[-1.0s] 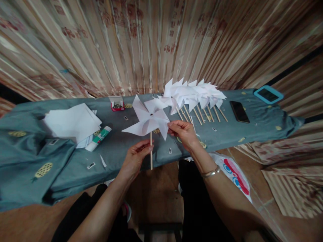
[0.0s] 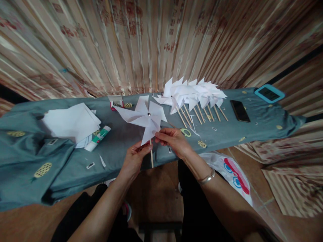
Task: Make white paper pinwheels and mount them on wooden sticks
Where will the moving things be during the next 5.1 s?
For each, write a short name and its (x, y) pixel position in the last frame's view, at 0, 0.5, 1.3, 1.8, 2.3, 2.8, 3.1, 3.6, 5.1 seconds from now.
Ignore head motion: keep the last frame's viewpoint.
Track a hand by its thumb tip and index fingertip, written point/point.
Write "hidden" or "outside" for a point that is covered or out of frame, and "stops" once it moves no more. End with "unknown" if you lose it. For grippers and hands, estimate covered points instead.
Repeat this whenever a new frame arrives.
white paper pinwheel on a wooden stick: (149, 116) (154, 117) (147, 116) (147, 116) (147, 116) (150, 117) (148, 116) (146, 116) (151, 110)
left hand: (155, 146)/(153, 141) (157, 148)/(154, 144) (154, 145)/(150, 141) (154, 146)/(150, 141) (154, 146)/(151, 141) (156, 148)/(153, 143) (154, 147)/(151, 142) (153, 146)/(149, 141) (159, 141)/(153, 136)
right hand: (154, 133)/(155, 137) (172, 119)/(175, 116) (162, 127)/(166, 123) (157, 133)/(159, 129) (154, 133)/(155, 135) (166, 122)/(168, 117) (166, 123)/(169, 119) (163, 126)/(165, 122) (162, 123)/(163, 121)

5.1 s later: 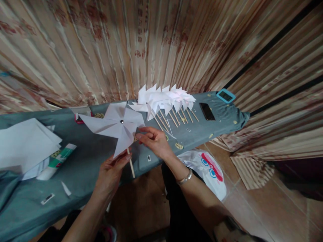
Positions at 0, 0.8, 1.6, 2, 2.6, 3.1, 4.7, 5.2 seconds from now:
white paper pinwheel on a wooden stick: (122, 123) (129, 129) (114, 120) (115, 113) (142, 101) (141, 106) stops
black smartphone: (207, 112) (207, 112) (207, 112) (207, 112) (207, 112) (207, 112) (206, 113) (217, 140)
left hand: (133, 155)/(127, 150) (134, 162)/(132, 158) (129, 151)/(126, 147) (129, 144)/(126, 140) (125, 148)/(124, 141) (132, 150)/(131, 143) (148, 153)/(144, 147) (171, 150)/(168, 145)
right hand: (134, 136)/(137, 133) (146, 124)/(146, 124) (126, 155)/(129, 156) (126, 153)/(127, 154) (152, 128)/(153, 127) (153, 129)/(155, 129) (204, 118)/(214, 117) (222, 144)/(215, 143)

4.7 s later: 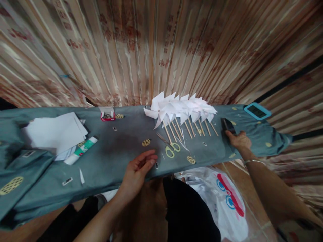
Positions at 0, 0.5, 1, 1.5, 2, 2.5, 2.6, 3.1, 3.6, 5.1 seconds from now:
black smartphone: (229, 128) (243, 162) (204, 179) hidden (112, 181) (109, 170) (106, 174) (109, 171) (110, 168) (119, 162)
left hand: (157, 159)/(155, 152) (182, 162)/(180, 155) (193, 173)/(188, 152) (120, 142)/(137, 135) (121, 150)/(135, 149) (121, 147)/(134, 148) (120, 147)/(134, 148) (120, 146)/(135, 148) (119, 145)/(135, 148) (122, 144)/(138, 143)
right hand: (226, 132)/(239, 134) (247, 168)/(237, 165) (190, 182)/(200, 161) (137, 169)/(153, 141) (148, 156)/(150, 164) (141, 157)/(144, 160) (142, 159)/(143, 161) (141, 167)/(138, 155) (131, 177)/(137, 154) (143, 163)/(140, 149)

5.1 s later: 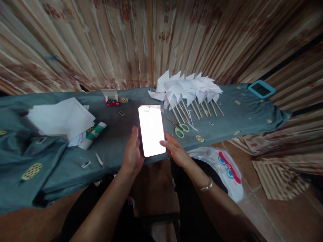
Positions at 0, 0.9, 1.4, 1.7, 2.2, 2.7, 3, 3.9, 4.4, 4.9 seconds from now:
black smartphone: (152, 130) (152, 131) (153, 131) (153, 131) (155, 132) (154, 132) (159, 135) (167, 140) stops
left hand: (136, 124)/(150, 123) (136, 124)/(150, 123) (137, 124)/(150, 121) (138, 125)/(151, 123) (140, 125)/(152, 123) (140, 125)/(152, 124) (144, 128)/(156, 127) (155, 132)/(163, 134) stops
right hand: (158, 142)/(152, 130) (162, 140)/(153, 133) (162, 141)/(153, 133) (160, 140)/(153, 134) (162, 138)/(155, 134) (164, 137)/(155, 134) (169, 131)/(161, 129) (175, 127)/(168, 124) stops

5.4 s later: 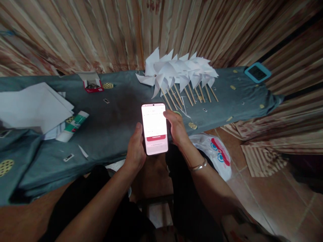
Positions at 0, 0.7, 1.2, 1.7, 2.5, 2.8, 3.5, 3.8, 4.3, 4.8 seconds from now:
black smartphone: (155, 128) (145, 122) stops
left hand: (140, 121)/(152, 120) (128, 117)/(141, 111) (130, 117)/(144, 113) (131, 117)/(144, 113) (131, 117)/(145, 115) (131, 117)/(144, 115) stops
right hand: (162, 111)/(155, 114) (155, 127)/(150, 126) stops

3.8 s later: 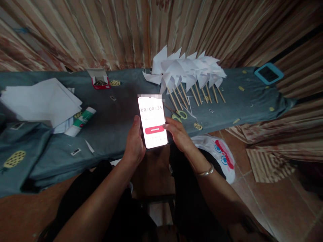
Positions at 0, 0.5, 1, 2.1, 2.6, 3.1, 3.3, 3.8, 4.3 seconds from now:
black smartphone: (153, 122) (153, 121) (153, 121) (145, 116) (146, 116) (149, 119) (152, 120) stops
left hand: (137, 115)/(150, 113) (137, 114)/(149, 112) (138, 115)/(150, 111) (129, 110)/(143, 106) (129, 111)/(143, 106) (133, 112)/(146, 108) (136, 113)/(150, 110) (138, 114)/(151, 113) (138, 113)/(149, 114)
right hand: (162, 125)/(156, 124) (162, 125)/(156, 124) (163, 125)/(156, 124) (157, 130)/(158, 133) (157, 130)/(159, 134) (162, 124)/(159, 124) (160, 123)/(157, 124) (160, 124)/(156, 125) (162, 121)/(158, 125)

